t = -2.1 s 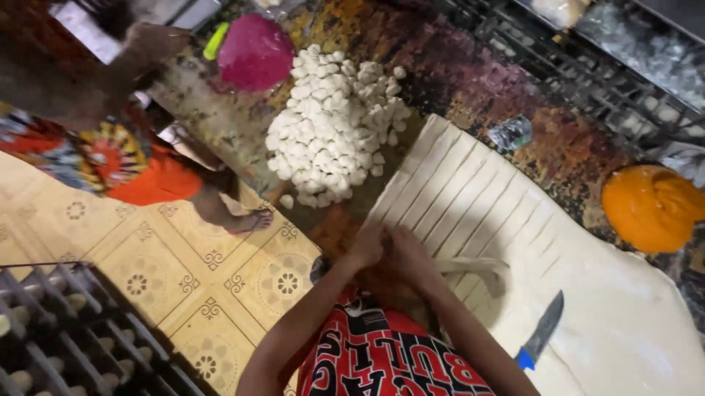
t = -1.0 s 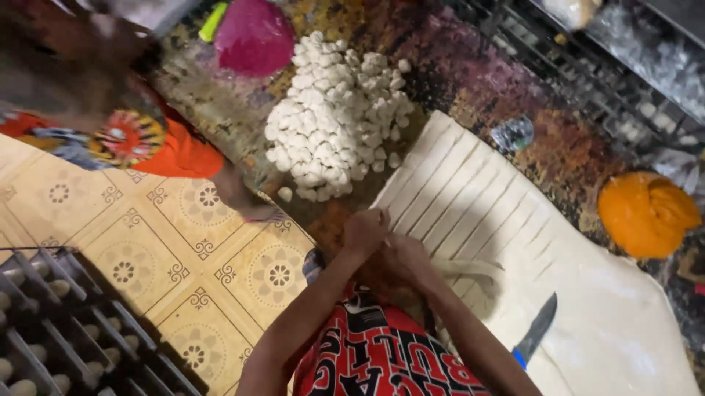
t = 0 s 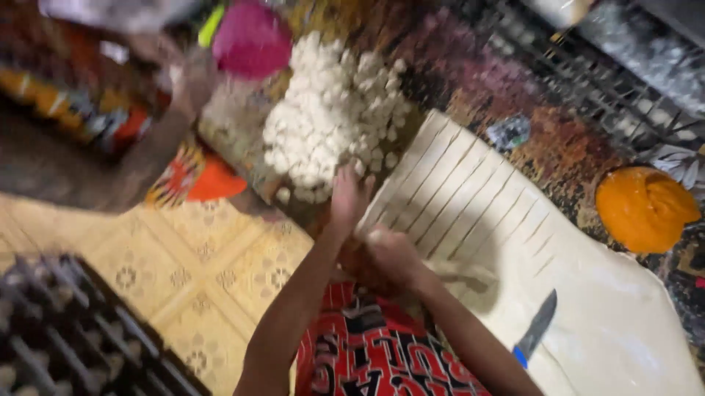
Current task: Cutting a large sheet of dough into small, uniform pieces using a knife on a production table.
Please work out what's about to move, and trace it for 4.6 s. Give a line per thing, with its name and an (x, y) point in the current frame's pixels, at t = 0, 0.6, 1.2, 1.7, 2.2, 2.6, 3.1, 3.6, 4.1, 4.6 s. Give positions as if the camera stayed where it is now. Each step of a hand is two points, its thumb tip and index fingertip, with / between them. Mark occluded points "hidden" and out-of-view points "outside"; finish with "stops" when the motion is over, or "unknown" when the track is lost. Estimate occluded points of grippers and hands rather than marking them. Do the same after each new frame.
short strip of white dough: (447, 270) (449, 265) (447, 259) (453, 260) (438, 254) (444, 263) (382, 239) hidden hidden hidden
left hand: (374, 178)/(359, 169) (385, 217)/(378, 223) (390, 222)/(383, 231) (382, 201)/(376, 172) (384, 207)/(375, 223) (384, 225)/(385, 210) (382, 203)/(372, 210) (389, 214)/(381, 226) (383, 180)/(369, 166) (388, 212)/(380, 227)
right hand: (371, 237)/(380, 233) (375, 248)/(381, 250) (380, 247)/(387, 228) (388, 209)/(394, 196) (374, 241)/(382, 243) (389, 215)/(381, 217) (374, 242)/(385, 245) (391, 242)/(389, 218) (382, 237)/(386, 232) (379, 241)/(384, 232)

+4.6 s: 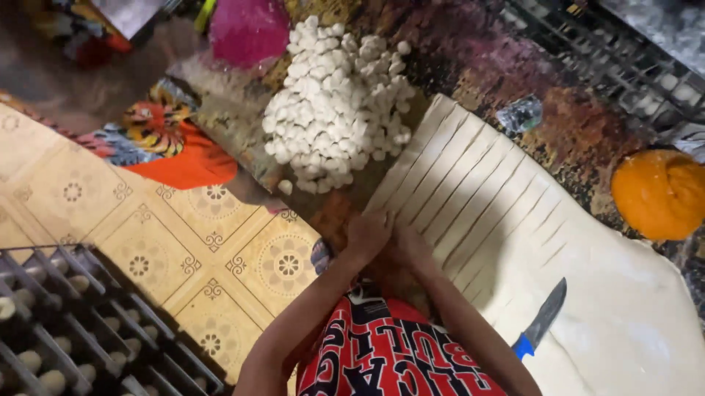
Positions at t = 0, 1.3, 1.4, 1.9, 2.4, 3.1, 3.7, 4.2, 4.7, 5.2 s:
left hand: (391, 208)/(383, 223) (381, 180)/(364, 153) (391, 207)/(384, 183) (390, 205)/(377, 218) (388, 232)/(390, 230) (370, 169)/(353, 151) (392, 219)/(382, 234) (379, 181)/(368, 156) (399, 216)/(398, 209) (446, 98)/(444, 81)
right hand: (382, 237)/(388, 228) (366, 218)/(379, 213) (381, 211)/(379, 207) (379, 239)/(387, 238) (391, 246)/(386, 229) (374, 233)/(378, 218) (396, 251)/(391, 240) (404, 231)/(413, 231) (419, 261)/(422, 249) (399, 213)/(399, 217)

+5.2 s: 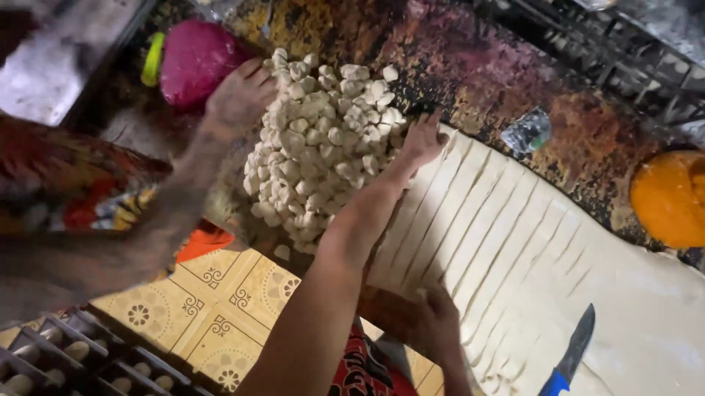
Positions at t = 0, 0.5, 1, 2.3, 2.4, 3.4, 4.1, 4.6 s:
long strip of white dough: (405, 209) (411, 248) (348, 267) (468, 302) (502, 310) (512, 338) (507, 312) (503, 299)
left hand: (446, 136)/(441, 115) (435, 229)/(435, 210) (335, 299)/(318, 281) (388, 333)/(388, 349) (393, 324)/(388, 336) (378, 309)/(351, 296) (383, 314)/(373, 318) (403, 318)/(398, 329)
right hand: (419, 294)/(419, 294) (391, 224)/(397, 222) (395, 266)/(399, 254) (401, 355)/(407, 351) (404, 388)/(414, 375) outside/(394, 384) (400, 382)/(408, 370) (403, 368)/(399, 333)

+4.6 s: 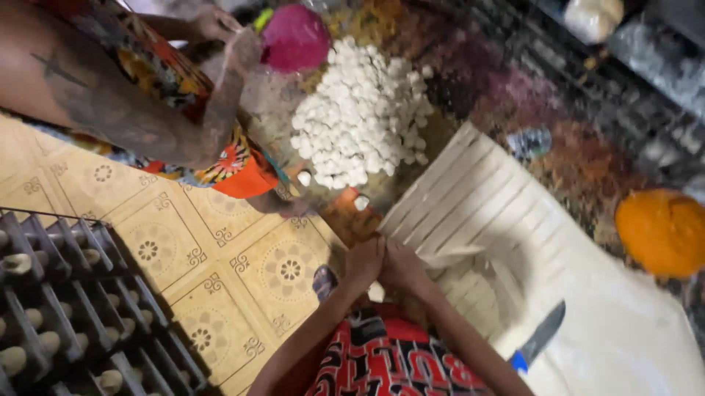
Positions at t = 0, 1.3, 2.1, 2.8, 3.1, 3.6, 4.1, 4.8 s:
long strip of white dough: (476, 250) (477, 266) (493, 265) (494, 263) (481, 262) (487, 281) (476, 269) (473, 267)
left hand: (385, 235)/(379, 252) (377, 220)/(364, 196) (390, 231)/(384, 223) (390, 214)/(374, 197) (393, 236)/(384, 251) (387, 236)/(386, 226) (374, 200)/(354, 186) (380, 205)/(372, 214)
right hand: (374, 264)/(379, 241) (360, 261)/(374, 246) (369, 242)/(375, 237) (378, 249)/(390, 248) (383, 263)/(388, 245) (383, 232)/(383, 237) (367, 250)/(376, 262) (377, 247)/(382, 254)

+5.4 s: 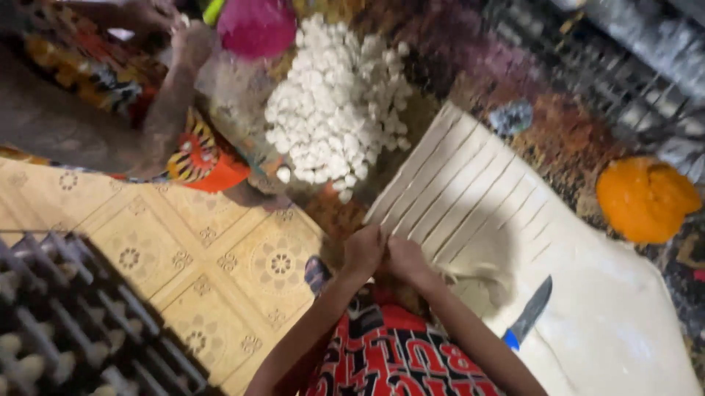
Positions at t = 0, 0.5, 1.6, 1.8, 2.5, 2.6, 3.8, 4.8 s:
long strip of white dough: (474, 271) (480, 273) (478, 281) (476, 280) (468, 272) (470, 277) (446, 271) (449, 270)
left hand: (385, 224)/(377, 235) (384, 241)/(390, 223) (393, 234)/(387, 247) (387, 221)/(379, 234) (394, 232)/(395, 226) (394, 230)/(396, 230) (382, 226)/(374, 242) (384, 220)/(376, 233)
right hand: (382, 255)/(384, 242) (380, 253)/(383, 229) (385, 257)/(395, 246) (378, 248)/(384, 245) (395, 245)/(390, 230) (394, 243)/(390, 233) (366, 255)/(372, 243) (372, 258)/(385, 254)

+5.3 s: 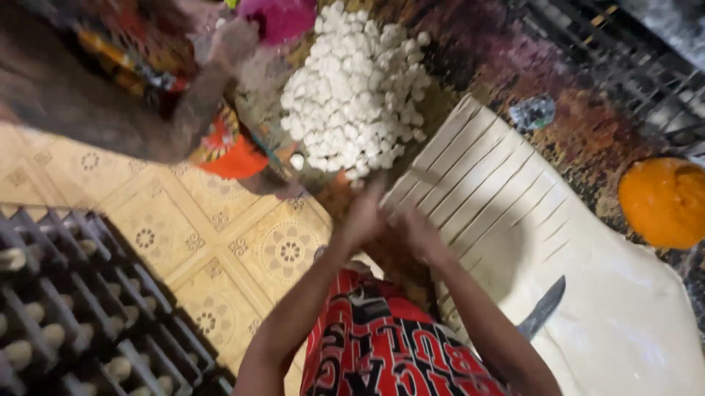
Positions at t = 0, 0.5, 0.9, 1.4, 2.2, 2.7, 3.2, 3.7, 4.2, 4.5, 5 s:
long strip of white dough: hidden hidden hidden (390, 250) hidden hidden (370, 236) hidden hidden hidden (382, 227)
left hand: (390, 211)/(387, 189) (388, 219)/(380, 229) (386, 228)/(387, 203) (387, 209)/(380, 220) (385, 210)/(377, 220) (386, 228)/(386, 234) (377, 180)/(367, 176) (391, 218)/(383, 234) (390, 199)/(376, 181) (397, 215)/(392, 232) (375, 176)/(357, 153)
right hand: (400, 211)/(400, 203) (380, 250)/(386, 247) (389, 209)/(383, 209) (386, 255)/(393, 253) (377, 239)/(386, 241) (380, 246)/(386, 231) (367, 245)/(377, 241) (382, 247)/(384, 232) (388, 215)/(399, 204) (382, 246)/(387, 228) (370, 243)/(379, 227)

